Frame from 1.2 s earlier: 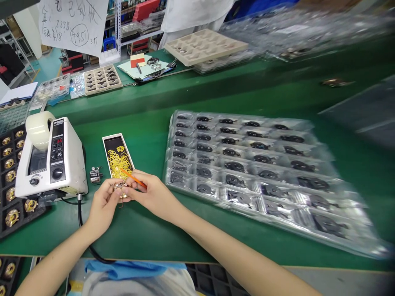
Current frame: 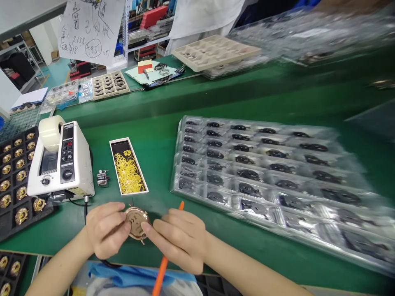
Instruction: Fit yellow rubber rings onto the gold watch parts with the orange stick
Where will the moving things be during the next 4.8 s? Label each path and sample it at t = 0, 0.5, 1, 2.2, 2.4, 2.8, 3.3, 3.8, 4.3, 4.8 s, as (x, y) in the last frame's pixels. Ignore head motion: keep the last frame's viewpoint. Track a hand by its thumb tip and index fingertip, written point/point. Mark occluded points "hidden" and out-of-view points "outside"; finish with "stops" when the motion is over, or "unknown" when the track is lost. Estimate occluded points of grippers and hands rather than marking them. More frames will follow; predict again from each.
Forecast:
orange stick: (167, 255) (165, 255) (185, 182) (160, 182) (159, 181) (156, 179) (146, 196) (150, 187) (148, 185) (137, 193)
gold watch case: (136, 224) (137, 225) (124, 192) (124, 194) (123, 195) (123, 191) (125, 189) (128, 191) stops
left hand: (125, 227)/(127, 230) (124, 228)/(123, 231) (127, 188)/(122, 188) (127, 194)/(126, 182) (129, 194)/(128, 183) (129, 191)/(125, 178) (132, 195)/(124, 179) (137, 199)/(129, 182) (139, 199)/(131, 183) (134, 191)/(125, 186)
right hand: (149, 232)/(136, 233) (143, 228)/(140, 240) (160, 172)/(155, 194) (137, 183)/(146, 188) (139, 183)/(146, 188) (140, 180)/(143, 183) (136, 191)/(129, 189) (135, 187)/(134, 193) (137, 187)/(136, 194) (134, 190)/(134, 191)

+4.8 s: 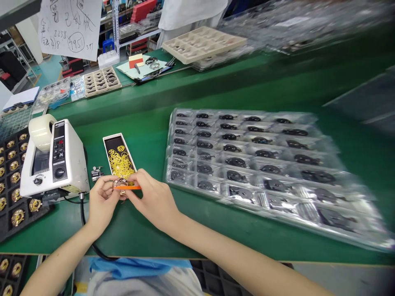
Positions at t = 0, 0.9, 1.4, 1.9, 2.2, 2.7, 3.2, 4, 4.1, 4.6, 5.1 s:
orange stick: (130, 187) (143, 211) (136, 183) (138, 181) (139, 180) (138, 180) (135, 180) (146, 216) (155, 232) (150, 232) (142, 204)
gold watch case: (122, 187) (121, 196) (121, 189) (123, 188) (123, 189) (123, 189) (122, 189) (127, 200) (128, 209) (127, 203) (121, 194)
left hand: (126, 186)/(118, 181) (118, 194)/(118, 195) (125, 188)/(122, 178) (124, 190)/(126, 178) (126, 190)/(126, 178) (127, 190)/(126, 179) (127, 188)/(125, 181) (120, 199)/(125, 200) (119, 211)/(126, 217) (122, 205)/(129, 206) (127, 192)/(124, 184)
right hand: (127, 184)/(127, 185) (129, 192)/(124, 193) (127, 185)/(122, 188) (129, 185)/(135, 193) (129, 185)/(135, 192) (128, 185)/(134, 192) (127, 185)/(138, 193) (137, 197)/(129, 201) (141, 210)/(130, 213) (129, 212)/(129, 223) (128, 189)/(124, 190)

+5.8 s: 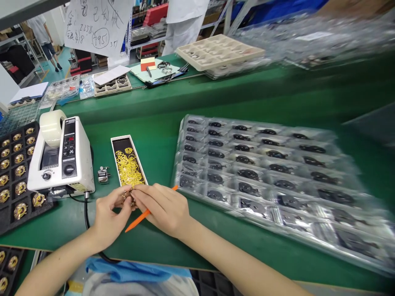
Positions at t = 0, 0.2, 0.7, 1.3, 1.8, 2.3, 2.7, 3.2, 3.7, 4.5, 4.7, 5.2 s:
orange stick: (151, 210) (152, 209) (155, 191) (152, 195) (152, 189) (162, 188) (164, 199) (154, 199) (154, 201) (150, 193) (146, 199) (143, 152)
gold watch case: (130, 198) (130, 197) (126, 201) (125, 200) (126, 195) (131, 187) (133, 190) (136, 213) (144, 220) (138, 211) (129, 219) (133, 165)
piece of clear tape: hidden hidden hidden hidden hidden hidden (46, 201) (103, 225) (135, 212) (132, 207) (128, 211) hidden
left hand: (130, 198)/(133, 188) (131, 198)/(133, 188) (134, 191)/(126, 191) (139, 198)/(129, 197) (133, 190)/(128, 188) (118, 201)/(120, 190) (48, 198)/(54, 202) (89, 217)/(89, 237) (132, 208)/(132, 223) (108, 199)/(106, 207) (128, 213)/(130, 204) (25, 216)/(31, 210)
right hand: (139, 195)/(132, 194) (138, 194)/(132, 194) (135, 188)/(134, 195) (133, 193)/(144, 209) (135, 184)/(146, 206) (137, 188)/(142, 197) (136, 194)/(144, 203) (143, 202)/(142, 207) (148, 208)/(147, 212) (142, 201)/(143, 206) (140, 210)/(138, 212) (134, 160)/(144, 168)

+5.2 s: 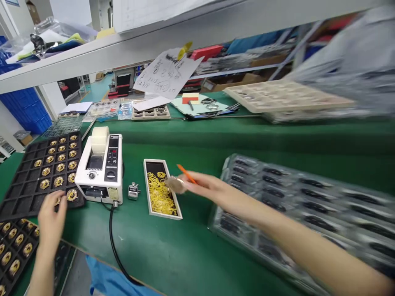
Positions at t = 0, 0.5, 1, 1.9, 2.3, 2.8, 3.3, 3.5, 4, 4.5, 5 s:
orange stick: (188, 175) (223, 136) (220, 215) (212, 253) (202, 236) (216, 244) (193, 250) (181, 229) (178, 220) (183, 184) (283, 161)
gold watch case: (177, 185) (235, 156) stops
gold watch case: (57, 200) (56, 200) (144, 209) (152, 200) (159, 206) (155, 210) (152, 211) (158, 211) (161, 216) (143, 200) (141, 201)
left hand: (66, 200)/(68, 197) (56, 197)/(54, 197) (144, 206)/(135, 203) (155, 200)/(152, 187) (164, 208)/(160, 194) (166, 209)/(160, 200) (161, 211)/(160, 205) (165, 219)/(164, 202) (164, 224)/(169, 208) (151, 207)/(145, 192) (147, 205)/(142, 192)
right hand: (177, 180)/(185, 192) (211, 142)/(208, 152) (211, 206)/(182, 213) (181, 233)/(167, 224) (180, 221)/(171, 213) (192, 225)/(176, 218) (184, 227)/(170, 223) (171, 215)/(165, 215) (173, 218)/(168, 220) (176, 190)/(181, 196) (277, 163)/(282, 159)

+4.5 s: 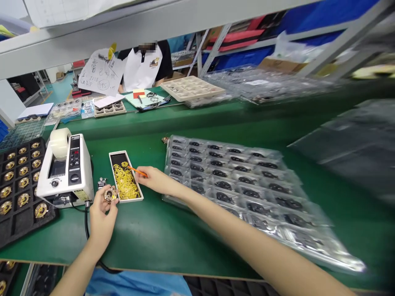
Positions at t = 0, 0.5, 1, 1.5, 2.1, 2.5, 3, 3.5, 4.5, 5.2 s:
orange stick: (139, 172) (195, 139) (175, 134) (129, 166) (126, 170) (119, 176) (119, 173) (134, 205) (129, 194) (135, 193)
gold watch case: (110, 196) (110, 197) (109, 195) (112, 176) (112, 178) (110, 181) (109, 183) (107, 189) (110, 189) (115, 201)
left hand: (116, 201)/(110, 188) (113, 200)/(108, 189) (114, 198)/(110, 186) (116, 180)/(112, 167) (113, 182)/(113, 169) (114, 180)/(113, 174) (112, 180)/(111, 179) (117, 185)/(110, 188) (112, 188)/(113, 183) (121, 195)/(113, 197)
right hand: (135, 179)/(139, 183) (192, 141)/(194, 137) (175, 138)/(173, 140) (116, 173)/(119, 177) (115, 175)/(117, 180) (116, 176)/(115, 182) (113, 179)/(118, 183) (118, 194)/(111, 197) (116, 185)/(111, 188) (120, 187)/(121, 197)

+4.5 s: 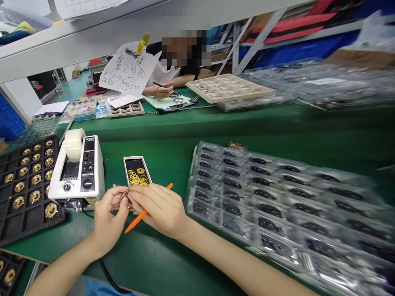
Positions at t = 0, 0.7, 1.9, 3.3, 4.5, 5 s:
orange stick: (148, 209) (157, 211) (150, 211) (158, 194) (149, 200) (155, 212)
gold watch case: (126, 200) (132, 215) (120, 204) (132, 200) (133, 212) (132, 230)
piece of clear tape: hidden hidden hidden (94, 209) (130, 212) (132, 230)
left hand: (128, 198)/(128, 192) (140, 210)/(129, 210) (120, 198)/(123, 214) (92, 205)/(93, 217) (119, 209)/(115, 215) (155, 232)/(151, 217)
right hand: (133, 197)/(127, 198) (138, 200)/(139, 212) (125, 203)/(132, 215) (141, 201)/(141, 208) (142, 213)/(142, 216) (143, 227)/(139, 226)

